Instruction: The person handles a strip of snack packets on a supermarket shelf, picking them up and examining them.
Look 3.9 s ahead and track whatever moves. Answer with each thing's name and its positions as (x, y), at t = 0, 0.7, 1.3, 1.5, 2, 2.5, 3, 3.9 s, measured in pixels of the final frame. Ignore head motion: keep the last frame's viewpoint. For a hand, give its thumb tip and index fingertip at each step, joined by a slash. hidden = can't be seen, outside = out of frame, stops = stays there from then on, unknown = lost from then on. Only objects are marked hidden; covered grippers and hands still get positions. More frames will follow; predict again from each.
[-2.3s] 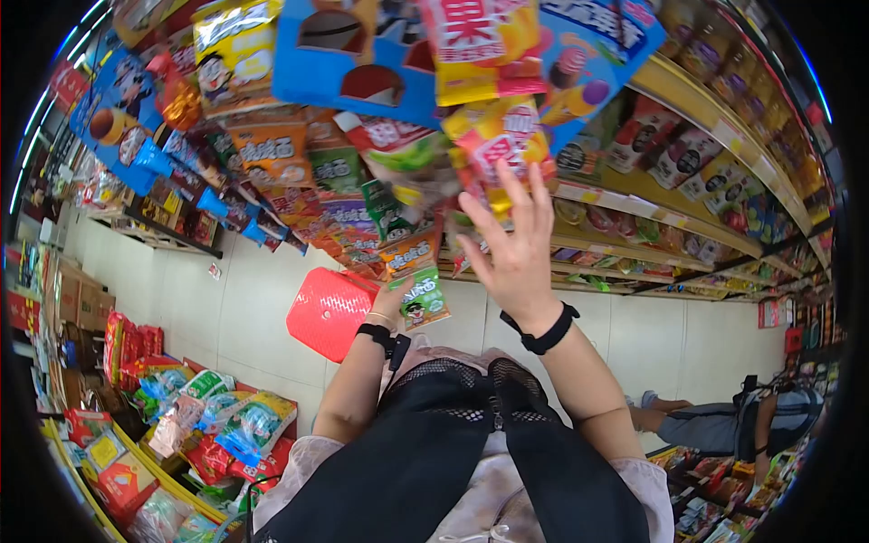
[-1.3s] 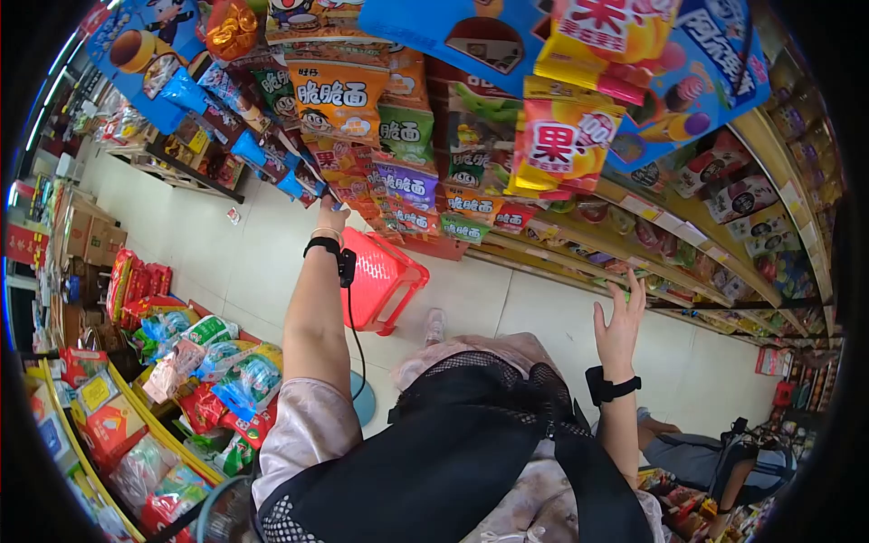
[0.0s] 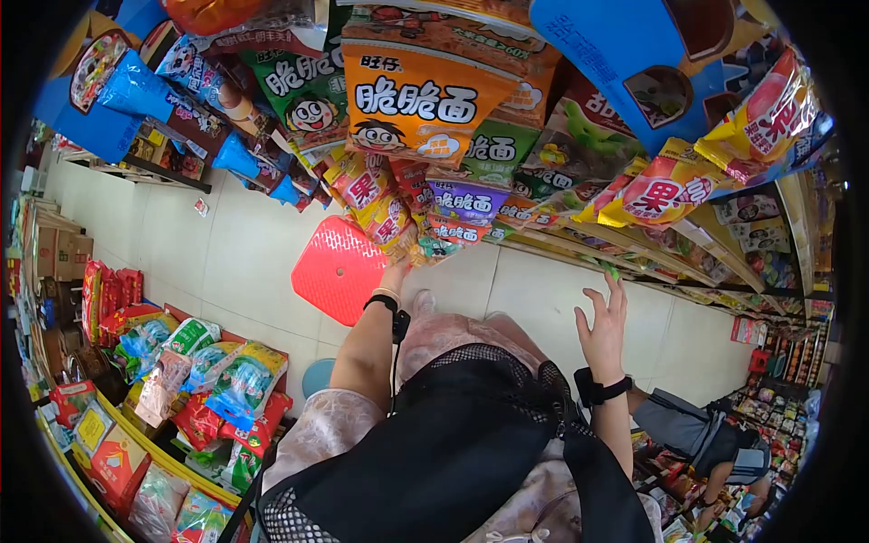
long orange snack-stick strip: hidden (401, 281) (419, 323) (432, 334) (436, 321) (454, 314) (471, 308) (483, 321)
short orange snack-stick strip: hidden (389, 260) (408, 300) (422, 316) (416, 300) (435, 291) stops
yellow-pink fruit gummy strip: (371, 198) (361, 195) (378, 233) (393, 254) (382, 238) (395, 225) (368, 247) (367, 231)
left hand: (407, 251)/(406, 244) (414, 303)/(412, 290) (422, 335)/(422, 326) (434, 346)/(438, 335) (426, 322)/(421, 310) (409, 248)/(402, 244) (345, 266)/(351, 259) (344, 257)/(345, 250)

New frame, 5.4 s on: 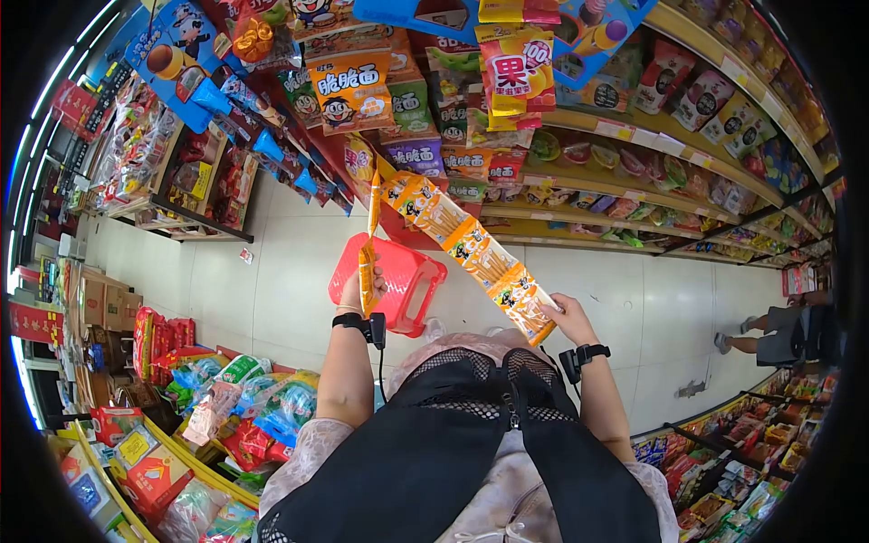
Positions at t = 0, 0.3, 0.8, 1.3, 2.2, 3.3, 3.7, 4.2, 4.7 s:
long orange snack-stick strip: (482, 255) (475, 255) (460, 259) (448, 263) (434, 247) (390, 219) (455, 234) (557, 204) (587, 197)
short orange snack-stick strip: (369, 251) (371, 257) (377, 251) (374, 233) (392, 198) (392, 198) hidden hidden hidden
yellow-pink fruit gummy strip with header card: (516, 38) (516, 38) (516, 38) (516, 38) (516, 38) (516, 38) (516, 38) (516, 38) (499, 28)
green and red plum candy bag: (456, 79) (456, 79) (456, 79) (456, 79) (456, 79) (456, 79) (456, 79) (456, 79) (511, 162)
left hand: (367, 258)/(377, 251) (368, 262)/(378, 256) (373, 263)/(385, 260) (359, 258)/(351, 254) (416, 231)/(428, 226) (388, 234)/(398, 224) (425, 269)/(435, 259) (495, 142)/(501, 142) (477, 158)/(500, 152)
right hand: (541, 305)/(543, 301) (537, 304)/(539, 301) (520, 315)/(530, 309) (509, 322)/(512, 307) (474, 280)/(477, 272) (392, 176)/(396, 172) (455, 217)/(451, 214) (575, 185)/(565, 182) (596, 182)/(582, 181)

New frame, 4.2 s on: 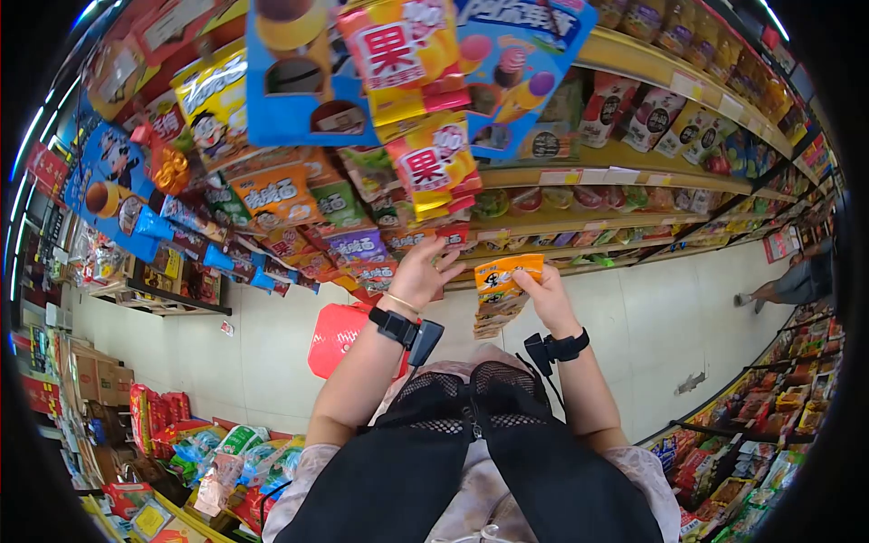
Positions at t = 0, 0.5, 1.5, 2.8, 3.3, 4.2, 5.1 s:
long orange snack-stick strip: (502, 289) (534, 274) (462, 286) (492, 270) (497, 283) (493, 275) (490, 274)
yellow-pink fruit gummy strip with header card: (420, 115) (405, 132) (350, 164) (384, 152) (384, 157) (379, 159) (380, 151)
green and red plum candy bag: (373, 176) (446, 260) (398, 238) (439, 244) (445, 254) hidden (454, 245)
left hand: (433, 233)/(442, 227) (415, 258)/(438, 244) (388, 296)/(405, 277) (387, 283)/(416, 252) (399, 288)/(416, 253) (392, 290)/(413, 254) (392, 286)/(413, 252)
right hand: (519, 266)/(508, 263) (541, 257)/(527, 257) (469, 267)/(445, 264) (499, 255)/(486, 259) (512, 267)/(499, 262) (492, 257)/(498, 248) (489, 262)/(498, 249)

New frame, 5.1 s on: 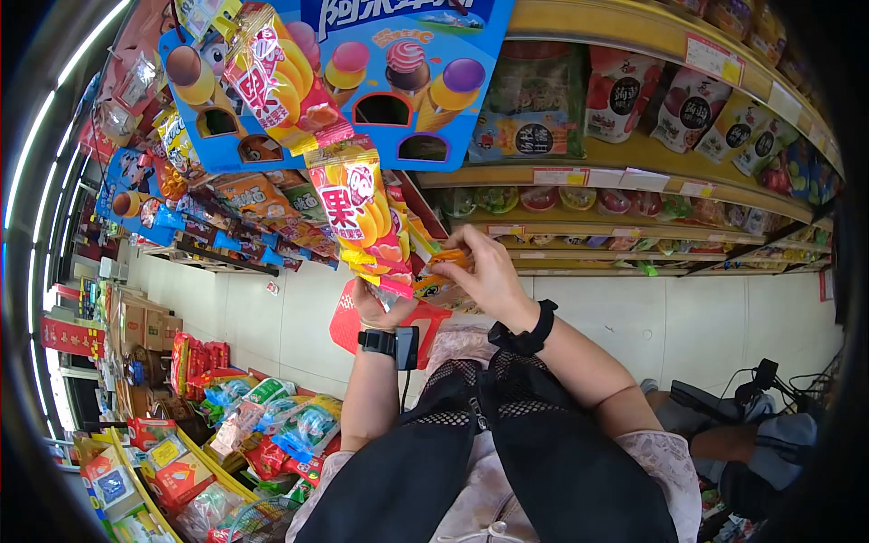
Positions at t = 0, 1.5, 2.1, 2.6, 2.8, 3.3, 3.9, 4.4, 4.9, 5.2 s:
long orange snack-stick strip: (440, 274) (438, 273) (438, 272) (431, 273) (432, 270) (428, 274) (424, 266) (444, 281) stops
yellow-pink fruit gummy strip with header card: (323, 149) (308, 139) (310, 140) (310, 140) (310, 140) (316, 139) (309, 146) (325, 131) stops
red crispy noodle packet: hidden (467, 279) (466, 281) (482, 259) (491, 262) (472, 277) (470, 273) (484, 268) (482, 265) (478, 260)
green and red plum candy bag: (414, 238) (384, 252) (388, 255) (383, 260) (385, 259) (379, 259) (381, 271) (389, 254) (387, 250) (386, 244)
left hand: (352, 271)/(384, 238) (416, 275)/(418, 257) (417, 274)/(417, 255) (407, 268)/(410, 252) (407, 272)/(410, 252) (404, 273)/(403, 251) (398, 273)/(394, 246) (420, 283)/(415, 256) (419, 283)/(419, 262) (414, 276)/(416, 261)
right hand: (440, 261)/(455, 248) (468, 274)/(468, 268) (466, 274)/(467, 272) (491, 233)/(494, 230) (499, 222)/(478, 220) (470, 234)/(442, 240) (469, 228)/(444, 232) (482, 218)/(456, 226) (480, 218)/(458, 228) (480, 213)/(458, 219)

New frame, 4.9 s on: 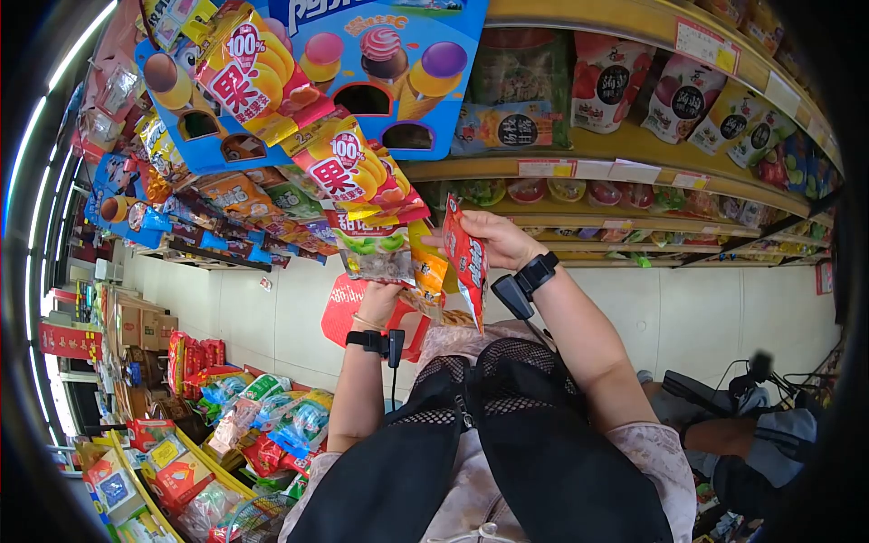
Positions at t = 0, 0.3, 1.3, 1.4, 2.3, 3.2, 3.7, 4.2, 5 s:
long orange snack-stick strip: (428, 276) (427, 273) (414, 286) (403, 261) (384, 231) (373, 257) (354, 265) stops
yellow-pink fruit gummy strip with header card: (306, 125) (308, 125) (313, 123) (313, 123) (287, 140) (286, 141) (280, 159) stops
red crispy noodle packet: (466, 261) (462, 255) (468, 247) (485, 247) (515, 257) (500, 280) (470, 291) (458, 285) (451, 291)
green and red plum candy bag: (372, 246) (371, 240) (412, 231) (428, 225) (461, 218) (445, 242) (416, 253) (411, 233) (403, 235)
left hand: (405, 278)/(405, 257) (400, 272)/(402, 255) (399, 260)/(403, 249) (392, 256)/(398, 249) (360, 217)/(367, 209) (351, 241)/(359, 224) (332, 253)/(340, 232) (327, 254)/(335, 232) (334, 250)/(342, 249)
right hand: (464, 213)/(442, 223) (463, 208)/(441, 213) (471, 202)/(453, 209) (490, 203)/(473, 209) (522, 222)/(501, 218) (504, 245)/(483, 247) (472, 256)/(451, 257) (465, 252)/(448, 240) (457, 258)/(439, 244)

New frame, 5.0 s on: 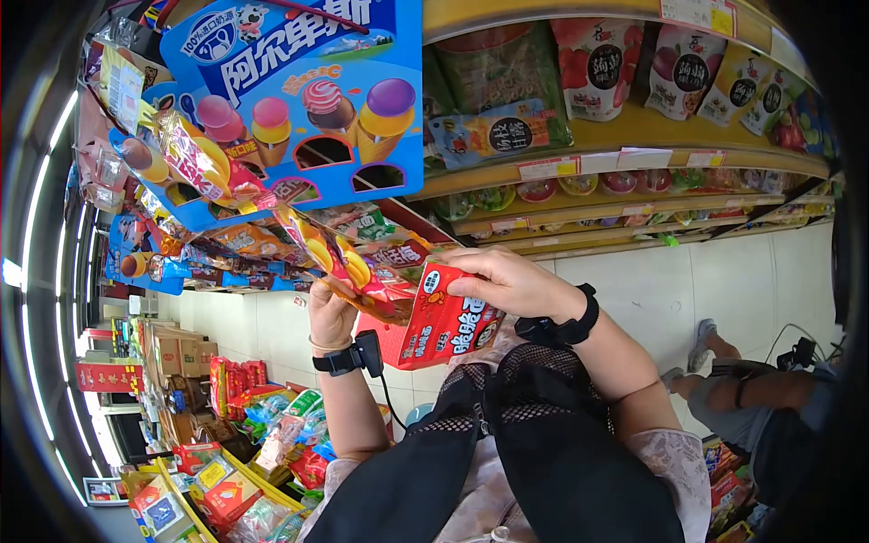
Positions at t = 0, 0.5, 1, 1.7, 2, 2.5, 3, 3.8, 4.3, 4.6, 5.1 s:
long orange snack-stick strip: (360, 301) (357, 327) (345, 348) (346, 358) (344, 358) (347, 357) (354, 356) (376, 343) (364, 335) (365, 355) (369, 361)
yellow-pink fruit gummy strip with header card: (276, 206) (279, 206) (266, 226) (268, 237) (270, 237) (269, 234) (264, 234) (256, 245) (267, 240) (259, 245) (272, 245)
red crispy noodle packet: (451, 319) (456, 338) (465, 351) (459, 351) (461, 347) (460, 340) (459, 344) (453, 354) (423, 354) (436, 358) (431, 363)
green and red plum candy bag: (396, 269) (400, 280) (404, 292) (398, 299) (400, 301) (406, 293) (410, 294) (402, 301) (390, 297) (394, 292) (389, 299)
left hand: (338, 285)/(346, 283) (321, 306)/(331, 295) (307, 287)/(330, 268) (304, 294)/(336, 277) (318, 301)/(348, 295) (317, 308)/(344, 312) (311, 295)/(346, 310) (324, 297)/(353, 313) (339, 306)/(348, 279) (328, 312)/(355, 284) (339, 317)/(349, 287)
right hand: (452, 286)/(436, 271) (458, 309)/(436, 285) (469, 317)/(447, 299) (469, 319)/(443, 303) (472, 310)/(450, 313) (473, 303)/(450, 307) (473, 311)/(453, 312) (470, 329)/(447, 307) (434, 332)/(416, 307) (450, 330)/(422, 303) (448, 336)/(418, 309)

